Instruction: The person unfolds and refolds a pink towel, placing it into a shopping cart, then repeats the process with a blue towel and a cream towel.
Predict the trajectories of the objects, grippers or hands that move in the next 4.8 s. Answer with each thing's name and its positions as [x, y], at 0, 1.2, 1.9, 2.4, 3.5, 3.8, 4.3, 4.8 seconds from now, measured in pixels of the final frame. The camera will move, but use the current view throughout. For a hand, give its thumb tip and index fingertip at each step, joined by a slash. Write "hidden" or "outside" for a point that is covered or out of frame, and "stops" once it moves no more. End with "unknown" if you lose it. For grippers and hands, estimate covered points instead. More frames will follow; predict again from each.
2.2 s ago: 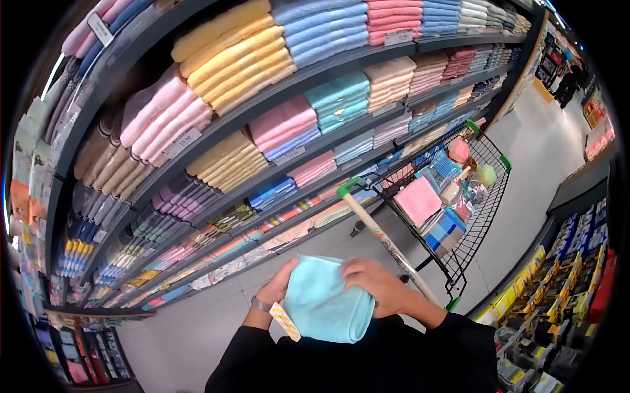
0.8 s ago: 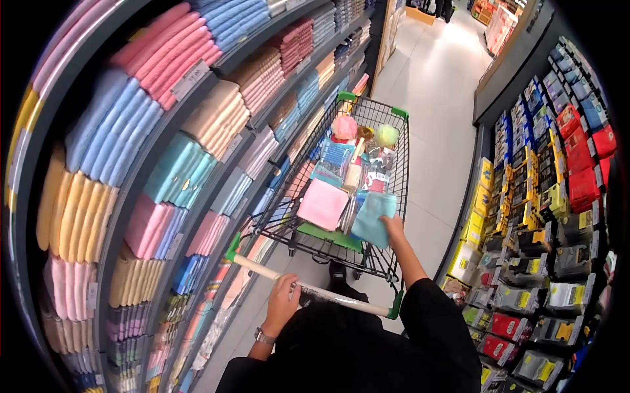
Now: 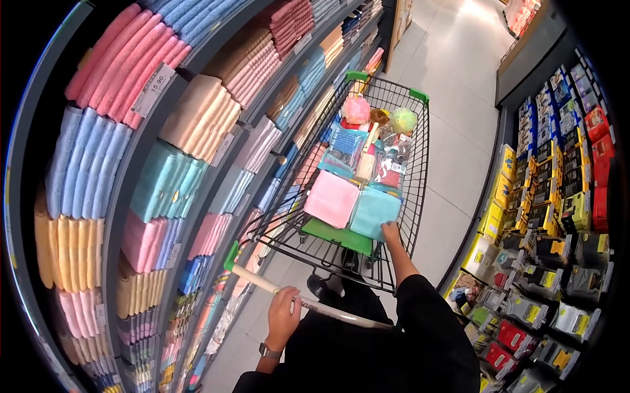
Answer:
turquoise towel: [375, 213] [389, 198] stops
black wire shopping cart with green trim: [349, 182] [297, 230] [333, 209] [355, 182] [359, 151] [353, 147] [356, 143] [367, 144]
left hand: [299, 299]/[297, 293] [283, 322]/[281, 308] [289, 293]/[286, 295] [308, 278]/[303, 281] [308, 246]/[303, 248] [301, 240]/[295, 242] [195, 132]/[185, 114] [185, 115]/[176, 110]
right hand: [382, 224]/[387, 223] [270, 314]/[264, 307] [298, 304]/[304, 300] [316, 303]/[324, 294] [301, 268]/[312, 261] [294, 263]/[305, 255] [295, 259]/[301, 251] [302, 261]/[307, 252]

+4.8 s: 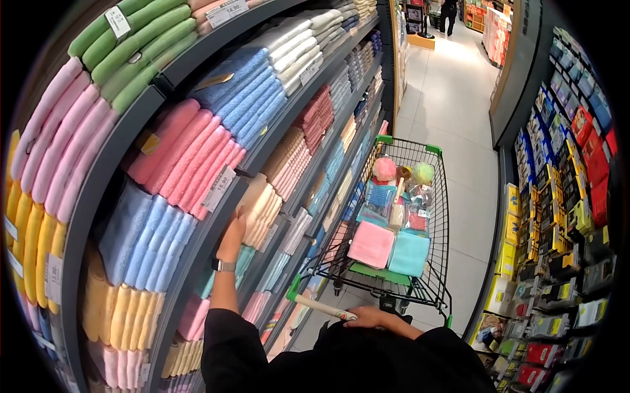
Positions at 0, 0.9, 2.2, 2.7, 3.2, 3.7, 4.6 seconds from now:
cream towel: [251, 199] [333, 284] [367, 363] outside outside [286, 387] [298, 383]
black wire shopping cart with green trim: [390, 224] [391, 224] [391, 249] [391, 255] stops
left hand: [243, 210]/[234, 205] [296, 292]/[301, 282] [343, 378]/[347, 367] outside outside outside outside
right hand: [346, 326]/[348, 319] [343, 324]/[342, 313] [360, 362]/[354, 351] [319, 389]/[316, 378] [287, 392]/[274, 391] [297, 378]/[284, 378] [301, 378]/[290, 378]

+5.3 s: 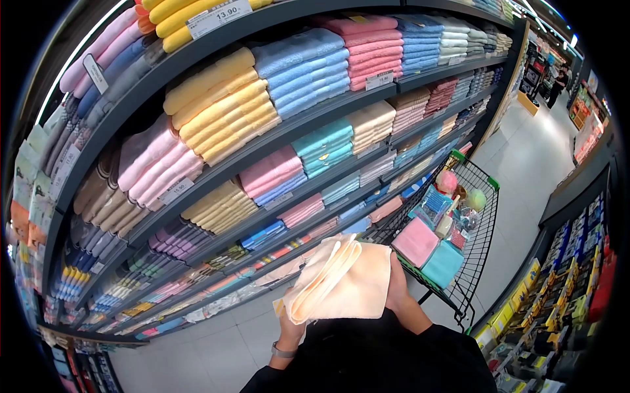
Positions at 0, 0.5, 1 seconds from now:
cream towel: [340, 280] [315, 275] [323, 279]
left hand: [289, 296]/[299, 286] [284, 297]/[291, 281] [279, 291]/[282, 276]
right hand: [393, 250]/[358, 249] [360, 269]/[352, 262] [369, 264]/[361, 256]

